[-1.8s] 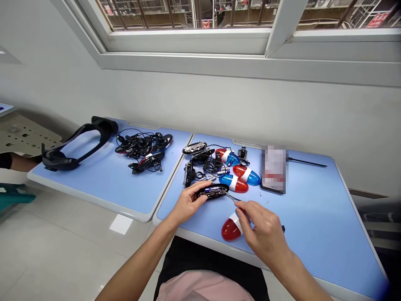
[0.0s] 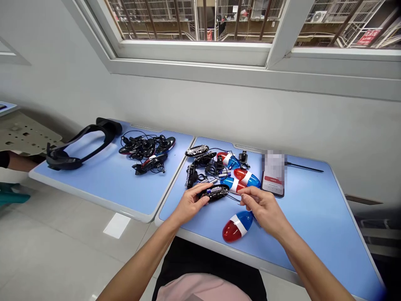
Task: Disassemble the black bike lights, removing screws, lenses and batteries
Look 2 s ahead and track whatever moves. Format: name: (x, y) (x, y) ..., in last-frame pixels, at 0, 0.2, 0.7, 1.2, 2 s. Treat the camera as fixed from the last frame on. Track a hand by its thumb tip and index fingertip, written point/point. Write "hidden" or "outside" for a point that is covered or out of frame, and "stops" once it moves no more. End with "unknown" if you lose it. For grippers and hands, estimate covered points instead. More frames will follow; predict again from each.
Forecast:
small red-handled screwdriver: (239, 195) (240, 193) (261, 184) (283, 204) (260, 205)
opened black bike light base: (213, 193) (213, 194) (215, 189) (212, 191) (211, 183)
red, white and blue lens cover: (237, 226) (237, 226) (237, 226) (237, 226) (237, 211)
blue and silver battery: (217, 189) (220, 189) (217, 182) (225, 174) (225, 174)
left hand: (210, 196)/(214, 185) (210, 195)/(215, 185) (211, 181)/(215, 180) (211, 195)/(214, 185) (232, 221)/(243, 211)
right hand: (241, 193)/(236, 196) (243, 191)/(240, 194) (266, 186)/(260, 186) (283, 221)/(281, 209) (263, 222)/(260, 208)

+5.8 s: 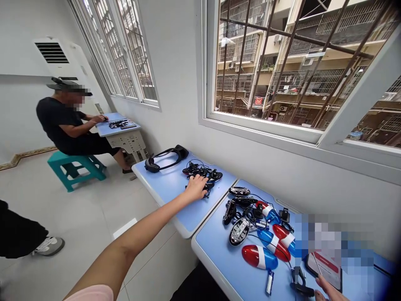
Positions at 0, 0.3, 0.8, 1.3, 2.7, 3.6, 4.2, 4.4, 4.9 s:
small red-handled screwdriver: hidden hidden hidden (327, 282) outside outside outside outside outside
black bike light with lens and wired switch: (199, 189) (200, 188) (208, 181) (214, 183) (264, 272) outside outside stops
left hand: (208, 189)/(209, 181) (209, 186)/(209, 180) (212, 176)/(212, 171) (223, 188)/(222, 182) (255, 278)/(259, 258) outside outside/(285, 290) outside/(285, 289) outside/(286, 289)

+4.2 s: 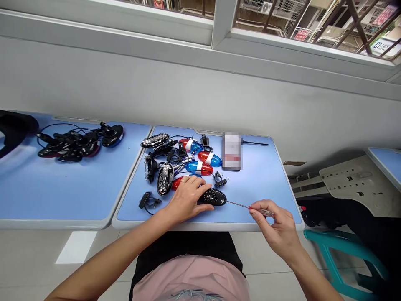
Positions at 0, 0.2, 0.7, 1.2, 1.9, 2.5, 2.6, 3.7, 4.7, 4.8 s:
small red-handled screwdriver: (249, 207) (244, 205) (238, 200) (239, 198) (237, 192) (237, 193) (236, 192) (240, 193) (238, 192) (238, 191)
right hand: (252, 209)/(250, 210) (246, 206)/(245, 210) (243, 201)/(242, 205) (244, 194)/(242, 198) (241, 191)/(238, 193) (243, 191)/(237, 186) (244, 191)/(237, 183) (244, 190)/(241, 183) (241, 191)/(242, 187) (244, 189)/(243, 179)

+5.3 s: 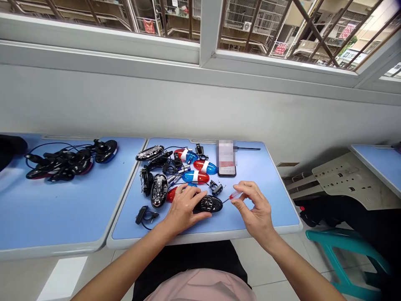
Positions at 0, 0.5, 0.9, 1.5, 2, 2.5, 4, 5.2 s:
small red-handled screwdriver: (232, 196) (233, 195) (226, 201) (216, 207) (210, 212) (231, 208) (230, 193) (225, 193)
black bike light with lens and wired switch: (208, 204) (208, 204) (202, 199) (204, 194) (205, 194) (204, 196) (201, 194) (200, 195)
left hand: (211, 212)/(208, 193) (211, 212)/(208, 193) (202, 197)/(206, 187) (198, 197)/(203, 185) (207, 199)/(203, 184) (204, 201)/(203, 187) (201, 199)/(202, 185) (200, 199)/(199, 188)
right hand: (235, 196)/(233, 188) (242, 192)/(235, 184) (207, 199)/(209, 184) (201, 196)/(213, 180) (209, 228)/(195, 221) (235, 213)/(230, 213) (237, 192)/(230, 198) (229, 192)/(225, 191)

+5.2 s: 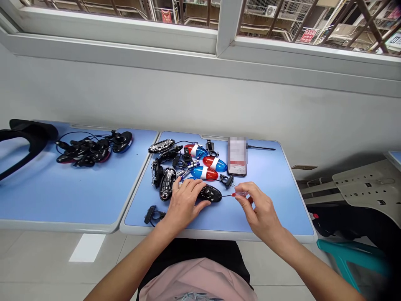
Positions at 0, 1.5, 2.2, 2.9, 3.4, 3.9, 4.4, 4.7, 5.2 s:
right hand: (239, 194)/(235, 193) (238, 191)/(233, 184) (234, 194)/(229, 188) (236, 192)/(230, 185) (239, 190)/(233, 177) (240, 191)/(231, 184) stops

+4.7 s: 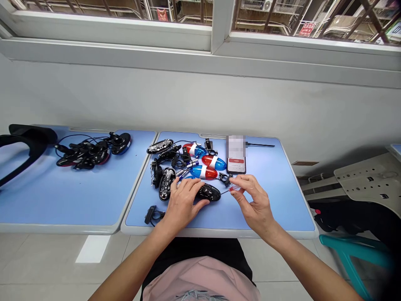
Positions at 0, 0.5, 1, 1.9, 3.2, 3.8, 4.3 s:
small red-handled screwdriver: (232, 190) (231, 190) (238, 188) (242, 176) (234, 187) stops
black bike light with lens and wired switch: (207, 192) (207, 193) (208, 191) (213, 194) (212, 199) stops
left hand: (207, 197)/(206, 184) (205, 197)/(205, 184) (197, 193)/(202, 181) (211, 201)/(214, 187) (201, 209)/(216, 194) (207, 208)/(214, 193) (207, 208)/(215, 193)
right hand: (236, 189)/(228, 182) (239, 188)/(228, 183) (246, 187)/(243, 175) (250, 176)/(249, 164) (238, 188)/(229, 182) (238, 183)/(233, 170) (240, 184)/(236, 178)

